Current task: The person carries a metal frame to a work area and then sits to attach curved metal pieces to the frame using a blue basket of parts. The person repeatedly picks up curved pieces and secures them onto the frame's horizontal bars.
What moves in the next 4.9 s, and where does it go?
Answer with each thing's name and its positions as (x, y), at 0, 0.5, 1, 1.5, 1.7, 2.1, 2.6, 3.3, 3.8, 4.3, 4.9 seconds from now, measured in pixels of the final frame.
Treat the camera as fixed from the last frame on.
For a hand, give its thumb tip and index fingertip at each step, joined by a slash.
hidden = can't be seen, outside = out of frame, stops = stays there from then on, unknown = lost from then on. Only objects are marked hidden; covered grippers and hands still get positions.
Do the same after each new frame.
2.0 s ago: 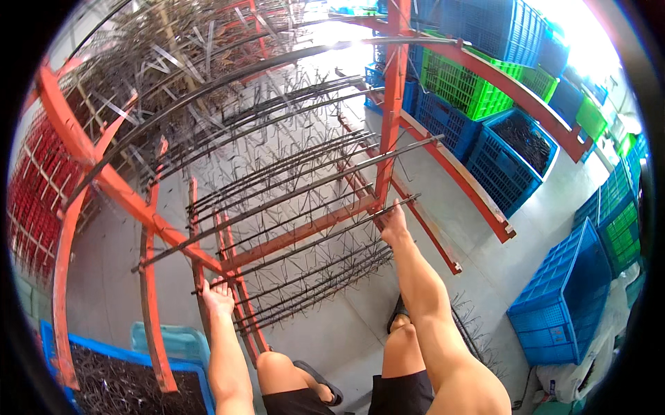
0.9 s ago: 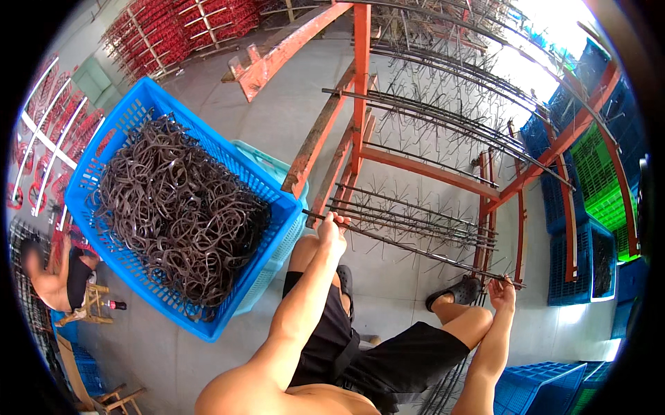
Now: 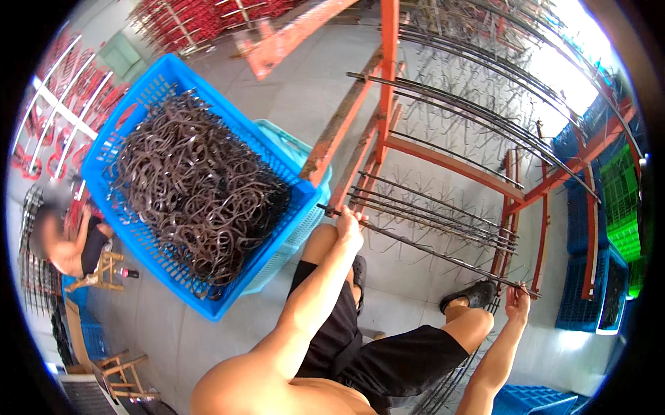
blue basket of eyeglass frames: (199, 189) (199, 189) (196, 186) (188, 197) (186, 202) (181, 210) (190, 197) stops
brown eyeglass frame: hidden hidden hidden hidden hidden hidden hidden (297, 264) (374, 295) (550, 283) (527, 280)
left hand: (347, 206)/(354, 213) (151, 251)/(134, 255) (158, 262)/(152, 254) (161, 266)/(156, 263) (161, 265)/(157, 262) (171, 292)/(160, 289) (270, 234)/(273, 223) (280, 253)/(289, 266) (353, 273)/(359, 277) (244, 239)/(245, 233) (245, 216)/(248, 215)
right hand: (524, 283)/(521, 283) (405, 280)/(415, 269) (279, 240)/(306, 223) (281, 235)/(304, 219) (282, 228)/(283, 230) (279, 245)/(298, 238) (289, 255)/(300, 235) (315, 283)/(342, 246) (394, 301)/(396, 289) (556, 295)/(554, 291) (537, 287)/(536, 282)

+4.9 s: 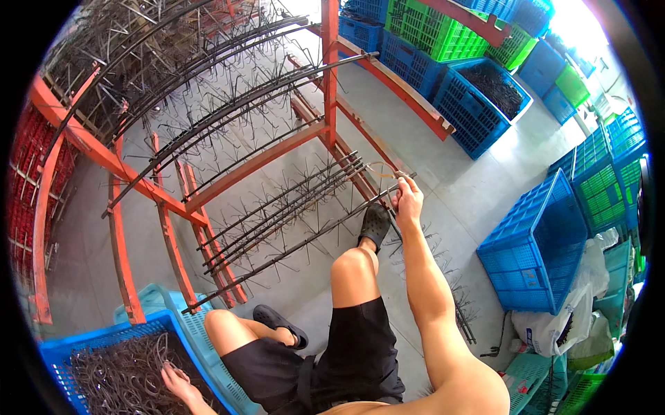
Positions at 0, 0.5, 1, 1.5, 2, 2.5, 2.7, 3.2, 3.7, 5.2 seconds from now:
brown eyeglass frame: (166, 358) (165, 323) (195, 301) (202, 308) (204, 303) (203, 299) (202, 291) (203, 290) (203, 293) (397, 237)
left hand: (165, 364)/(166, 361) (166, 335)/(171, 329) (184, 297)/(196, 298) (191, 303)/(199, 300) (192, 299)/(198, 295) (194, 300)/(199, 296) (193, 300)/(198, 295) (194, 300)/(200, 297) (193, 299)/(199, 296) (382, 216)/(377, 192)
right hand: (402, 177)/(397, 174) (405, 182)/(400, 176) (407, 181)/(402, 176) (407, 180)/(401, 177) (396, 181)/(390, 178) (388, 184)/(384, 182) stops

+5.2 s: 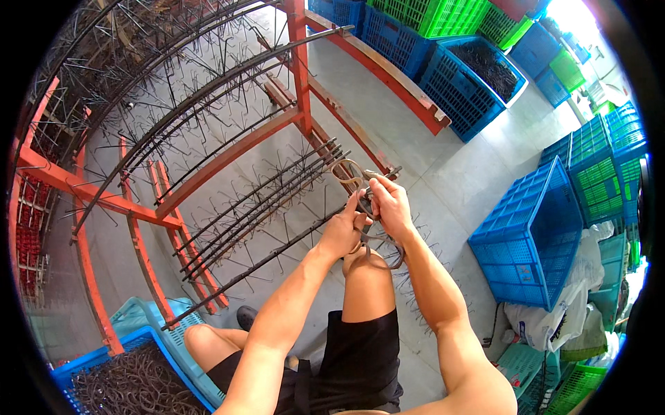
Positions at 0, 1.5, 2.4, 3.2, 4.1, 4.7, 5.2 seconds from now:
black metal rod with wire hooks: (286, 247) (270, 244) stops
brown eyeglass frame: (353, 178) (365, 187) stops
brown eyeglass frame: (380, 241) (304, 319) (338, 187) (318, 199) (328, 186) (331, 206) (331, 206)
brown eyeglass frame: hidden hidden hidden hidden (174, 378) (241, 366) (291, 225)
left hand: (363, 217)/(356, 189) (288, 306)/(275, 282) (191, 384)/(190, 385) (176, 393)/(167, 389) (169, 377)/(171, 373) (242, 364)/(244, 352) (180, 386)/(172, 386)
right hand: (374, 180)/(365, 180) (321, 309)/(318, 299) (353, 193)/(348, 181) (332, 201)/(328, 194) (340, 196)/(347, 190) (266, 351)/(261, 340) (313, 211)/(305, 213)

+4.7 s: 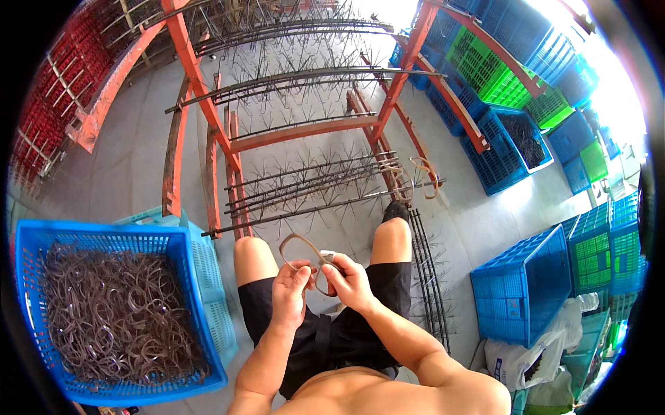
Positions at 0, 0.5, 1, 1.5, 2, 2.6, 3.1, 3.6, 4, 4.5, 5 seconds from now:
blue basket of eyeglass frames: (117, 311) (117, 311) (117, 311) (117, 311) (117, 311) (117, 311) (117, 311) (117, 311) (111, 314) (109, 279) (110, 276)
brown eyeglass frame: (310, 264) (371, 183) (367, 182) (367, 181) (360, 184) (366, 177) (368, 187) stops
brown eyeglass frame: hidden hidden hidden hidden hidden hidden (155, 358) (197, 319) (197, 323) (187, 311) (173, 300)
left hand: (302, 270)/(305, 262) (181, 303)/(171, 300) (188, 320)/(180, 314) (184, 335)/(167, 332) (174, 338)/(161, 338) (151, 350)/(156, 343) (158, 377)/(161, 367) (167, 389)/(155, 398) (167, 390)/(150, 385) (139, 363)/(127, 356) (173, 332)/(149, 325)
right hand: (327, 265)/(324, 256) (385, 182)/(377, 183) (382, 181)/(375, 183) (381, 181)/(374, 180) (370, 184)/(365, 186) (375, 182)/(381, 183) (197, 323)/(193, 321) (199, 310)/(192, 307) (197, 296)/(188, 296) (192, 291)/(181, 289) (182, 296)/(178, 302)

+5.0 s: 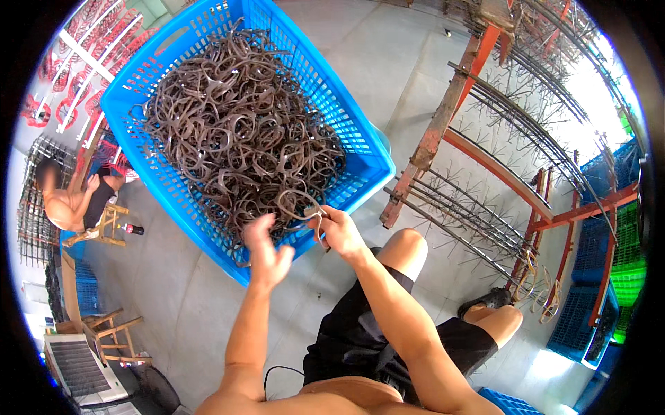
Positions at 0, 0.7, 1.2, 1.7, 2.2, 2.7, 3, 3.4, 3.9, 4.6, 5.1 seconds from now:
brown eyeglass frame: (308, 215) (505, 259) (504, 254) (505, 253) (505, 253) (502, 250) (497, 248) (499, 251) (507, 252) (506, 258) (506, 258)
brown eyeglass frame: hidden hidden hidden hidden hidden hidden hidden hidden hidden (260, 191) (244, 184)
brown eyeglass frame: hidden (298, 179) (283, 208) (280, 213) (267, 217) (271, 215) (274, 215) (276, 214) (269, 219) (263, 237) (245, 237)
left hand: (277, 239)/(261, 216) (287, 181)/(275, 173) (275, 217)/(272, 206) (275, 213)/(276, 209) (255, 217)/(257, 210) (262, 216)/(264, 207) (266, 218)/(270, 209) (268, 214)/(272, 208) (263, 226)/(267, 215) (257, 237)/(266, 227) (238, 239)/(249, 233)
right hand: (320, 220)/(311, 220) (512, 271)/(510, 268) (513, 265)/(508, 260) (510, 267)/(506, 263) (510, 267)/(507, 262) (506, 261)/(504, 255) (502, 258)/(501, 253) (506, 259)/(502, 255) (506, 263)/(505, 263) (312, 206)/(333, 192) (300, 214)/(306, 189)

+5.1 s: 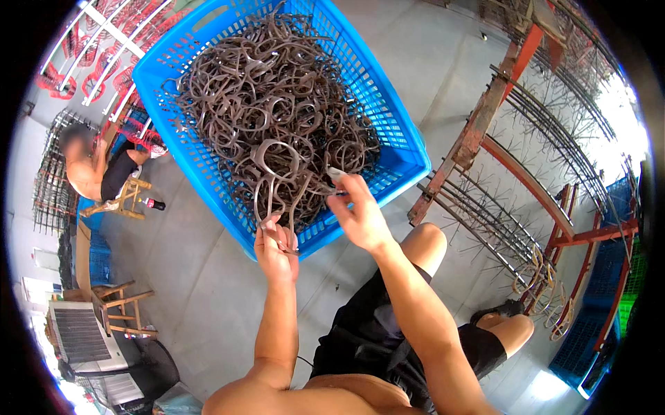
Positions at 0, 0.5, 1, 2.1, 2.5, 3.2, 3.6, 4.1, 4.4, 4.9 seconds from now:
brown eyeglass frame: (312, 195) (337, 199) (443, 263) (510, 248) (506, 245) (498, 236) (505, 244) stops
brown eyeglass frame: (276, 166) (292, 193) (414, 234) (435, 213) (435, 215) (431, 215) (447, 217) (486, 223) (484, 225) (478, 214)
brown eyeglass frame: (272, 220) (300, 240) (384, 257) (416, 249) (408, 248) (406, 248) (415, 253) (435, 207) (457, 214) (452, 215)
left hand: (265, 222)/(278, 216) (292, 222)/(308, 220) (398, 246)/(396, 241) (420, 231)/(424, 225) (410, 226)/(417, 226) (407, 224)/(414, 226) (415, 229)/(427, 231) (436, 216)/(444, 210) (460, 205)/(462, 210) (459, 208)/(460, 214)
right hand: (332, 201)/(339, 177) (363, 199)/(357, 192) (463, 252)/(465, 244) (511, 258)/(512, 251) (512, 259)/(507, 253) (500, 244)/(500, 237) (508, 253)/(513, 250) (487, 237)/(483, 232) (487, 234)/(481, 232) (481, 223)/(478, 218)

